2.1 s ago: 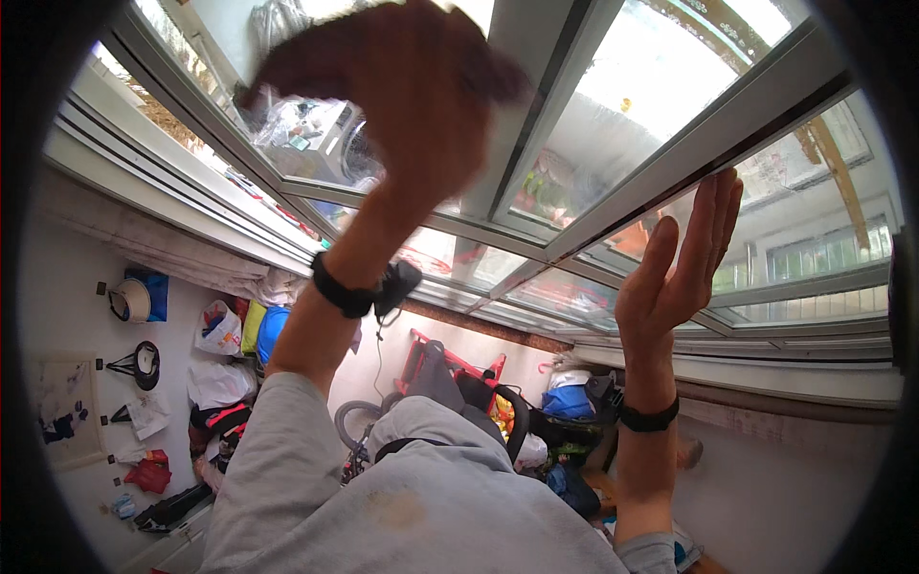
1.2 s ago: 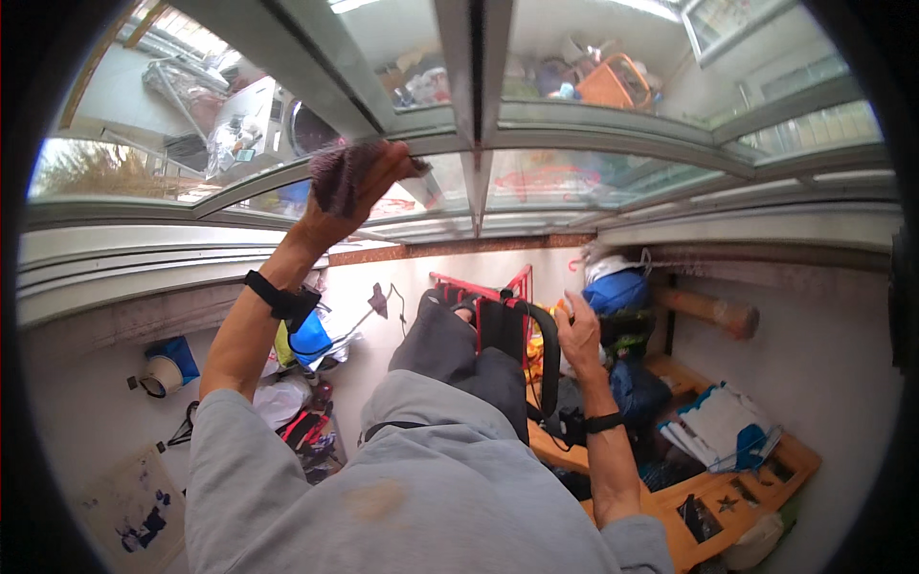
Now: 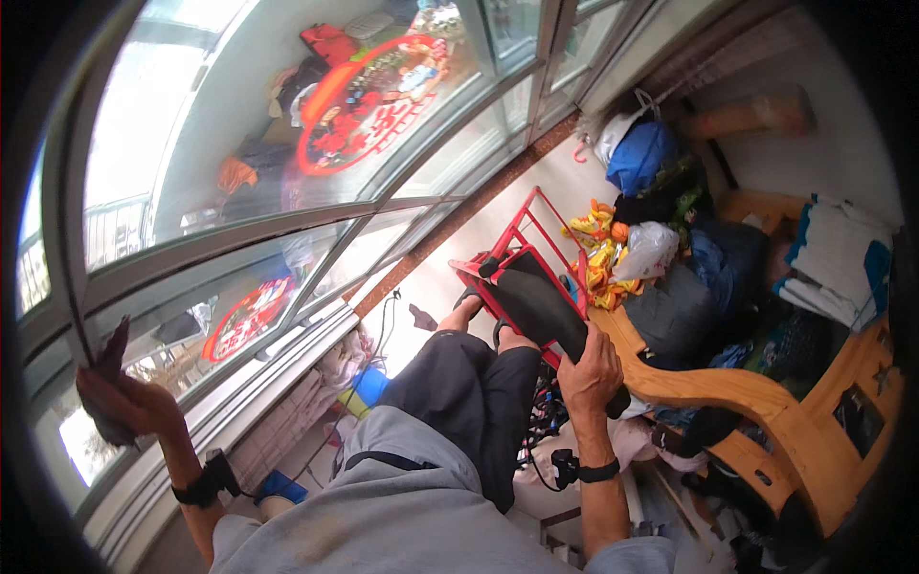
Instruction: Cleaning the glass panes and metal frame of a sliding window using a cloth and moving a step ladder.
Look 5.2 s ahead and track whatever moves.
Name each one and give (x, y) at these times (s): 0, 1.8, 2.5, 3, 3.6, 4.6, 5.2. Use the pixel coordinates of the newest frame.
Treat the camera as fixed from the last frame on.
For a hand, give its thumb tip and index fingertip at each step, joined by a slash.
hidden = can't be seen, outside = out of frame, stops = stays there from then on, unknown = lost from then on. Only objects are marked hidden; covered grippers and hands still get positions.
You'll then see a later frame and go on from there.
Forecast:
purple cleaning cloth: (108, 385) hidden hidden hidden (407, 342) (290, 313) (281, 321)
sliding glass door with metal frame and handle: (323, 280) (323, 280) (323, 280) (323, 280) (323, 280) (313, 271) (301, 284)
right hand: (569, 349)/(589, 321) (605, 333)/(619, 312) (643, 331)/(658, 316) (508, 340)/(520, 332) (411, 341)/(403, 335) (303, 329)/(290, 326) (294, 328)/(275, 330)

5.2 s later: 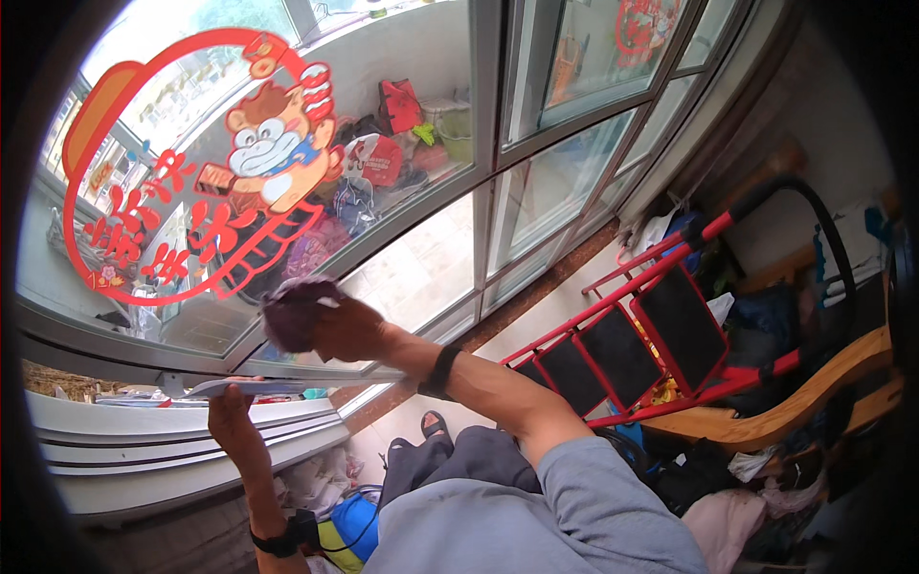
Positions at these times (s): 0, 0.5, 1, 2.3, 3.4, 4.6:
purple cleaning cloth: (299, 313) (475, 197) (611, 124) hidden (437, 208) (196, 390)
sliding glass door with metal frame and handle: (395, 227) (432, 200) (412, 241) (384, 257) (406, 223) (302, 298)
left hand: (228, 386)/(240, 383) (192, 404)/(205, 401) (198, 431)/(199, 431) (180, 438)/(189, 432) (179, 428)/(191, 418) (228, 431)/(223, 419)
right hand: (316, 340)/(283, 323) (437, 217)/(434, 212) (596, 124)/(599, 116) unknown

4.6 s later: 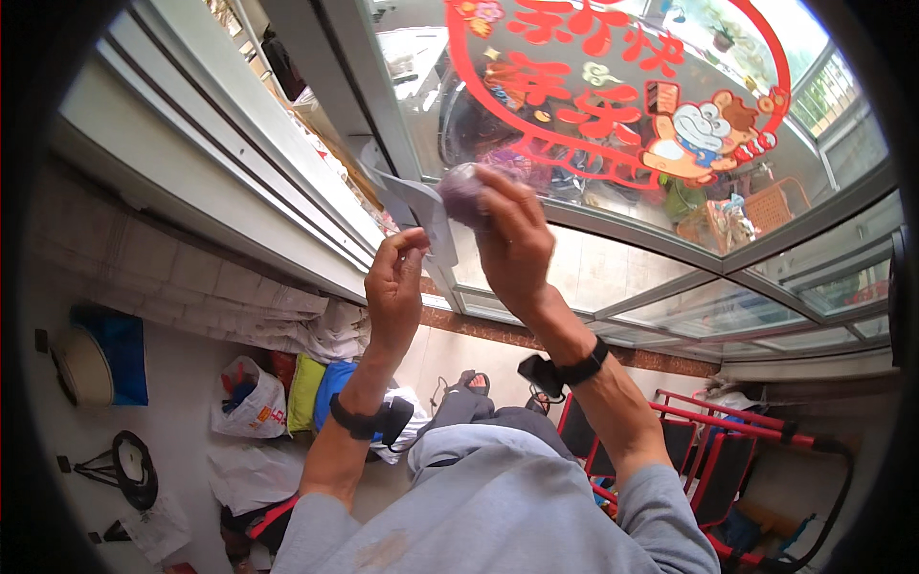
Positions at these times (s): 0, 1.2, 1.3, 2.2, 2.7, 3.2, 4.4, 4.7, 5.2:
purple cleaning cloth: (468, 195) (461, 324) (467, 321) (405, 242) (364, 223) (336, 228) (432, 318) (474, 352) (567, 386)
left hand: (417, 249)/(419, 234) (375, 249)/(378, 240) (371, 252)/(374, 243) (403, 253)/(398, 233) (369, 230)/(361, 221) (339, 230)/(330, 223) (421, 317)/(421, 307) (424, 329)/(426, 310) (367, 281)/(370, 264)
right hand: (480, 210)/(478, 185) (463, 320)/(453, 312) (469, 314)/(462, 306) (443, 316)/(437, 290) (491, 309)/(484, 296) (476, 297)/(487, 254) (474, 331)/(480, 302) (490, 343)/(486, 334) (573, 376)/(570, 370)

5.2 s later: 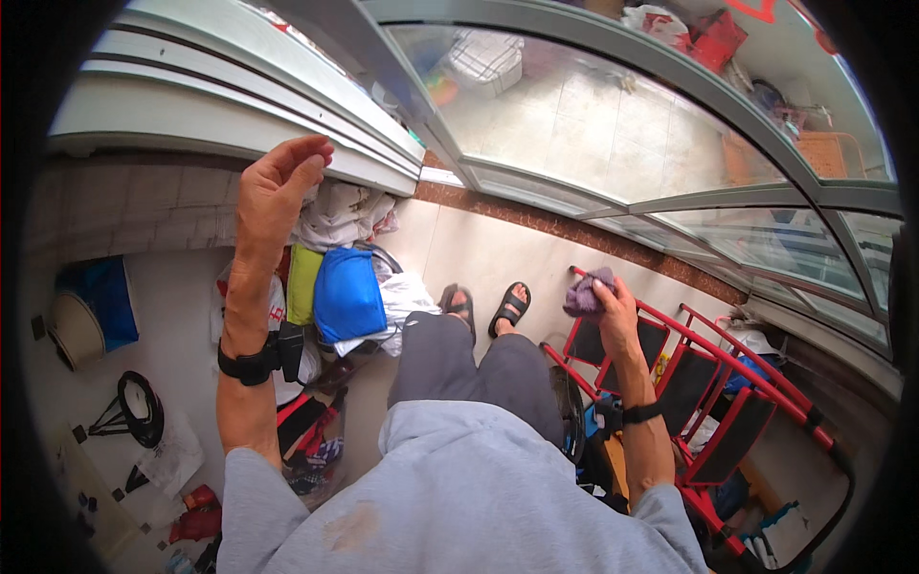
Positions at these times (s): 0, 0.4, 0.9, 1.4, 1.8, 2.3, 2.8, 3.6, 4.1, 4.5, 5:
purple cleaning cloth: (587, 293) (565, 221) (416, 113) (439, 141) (436, 86) (481, 79) (477, 161) (452, 110) (473, 165) (424, 94) (485, 166)
sliding glass door with metal frame and handle: (718, 100) (718, 100) (653, 64) (538, 13) (596, 2) (623, 12) (582, 33) (613, 35) (589, 34) (631, 34) (620, 62)
left hand: (318, 157)/(325, 135) (346, 71)/(339, 44) (299, 17)/(345, 8) outside outside outside outside outside outside outside outside
right hand: (597, 282)/(593, 272) (565, 222)/(571, 202) (409, 114)/(435, 103) (424, 141)/(445, 137) (393, 102)/(423, 86) (427, 82)/(447, 79) (468, 159)/(482, 157) (417, 114)/(450, 109) (471, 165)/(478, 160) (426, 96)/(432, 83) (479, 168)/(487, 168)

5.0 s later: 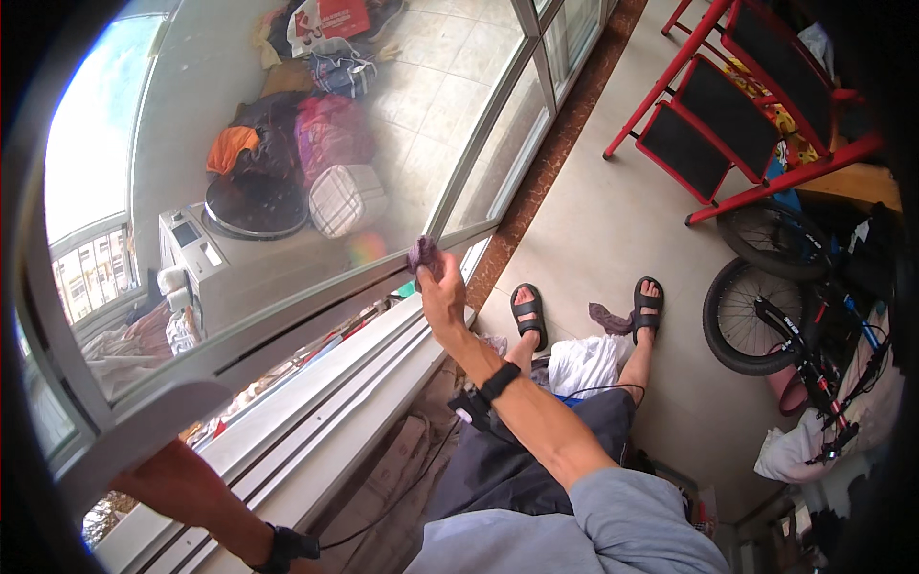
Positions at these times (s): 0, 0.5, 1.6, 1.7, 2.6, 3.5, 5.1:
purple cleaning cloth: (425, 257) (457, 190) (430, 249) (457, 189) (424, 253) (480, 93) (489, 168)
sliding glass door with metal frame and handle: (201, 129) (236, 117) (260, 115) (251, 127) (271, 120) (201, 81) (103, 321)
left hand: (105, 470)/(97, 427) (133, 497)/(128, 465) (148, 503)/(143, 475) (150, 503)/(146, 480) (158, 513)/(150, 481) (242, 522)/(202, 518) (253, 487)/(258, 504)
right hand: (425, 265)/(428, 253) (455, 195)/(468, 189) (431, 245)/(433, 240) (462, 190)/(466, 182) (419, 255)/(424, 246) (471, 105)/(478, 100) (485, 167)/(486, 162)

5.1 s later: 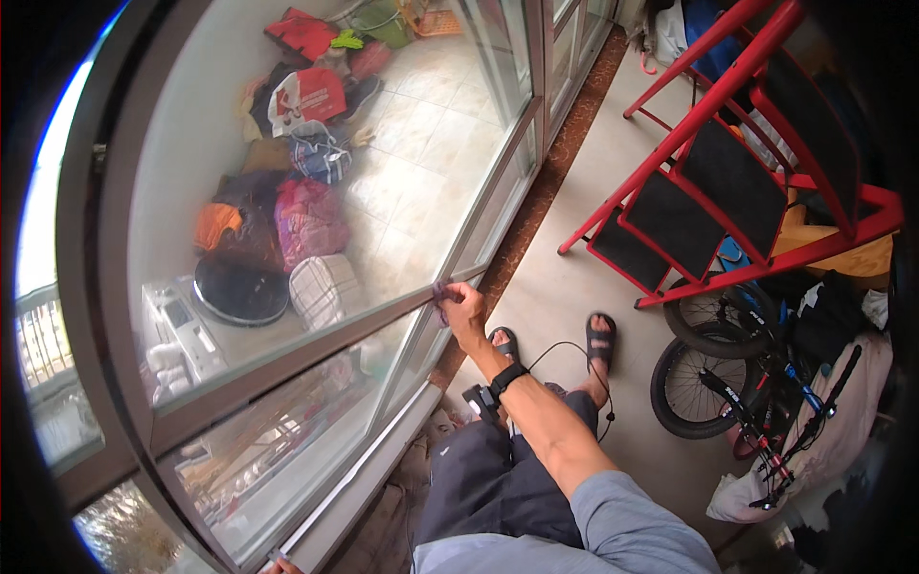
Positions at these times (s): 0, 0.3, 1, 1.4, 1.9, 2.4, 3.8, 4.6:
purple cleaning cloth: (444, 297) (434, 279) (532, 101) (443, 255) (488, 179) (515, 82) hidden (490, 3)
sliding glass door with metal frame and handle: (136, 438) (130, 437) (141, 463) (148, 494) (153, 489) (146, 488) (169, 492) (169, 492)
left hand: (276, 556)/(281, 567) (274, 564)/outside (270, 565)/outside (261, 571)/outside (266, 566)/outside (263, 563)/outside (277, 543)/(287, 553) (269, 560)/outside
right hand: (440, 297)/(441, 290) (433, 273)/(439, 270) (532, 102)/(530, 100) (442, 263)/(440, 258) (494, 172)/(494, 167) (518, 80)/(506, 78) unknown

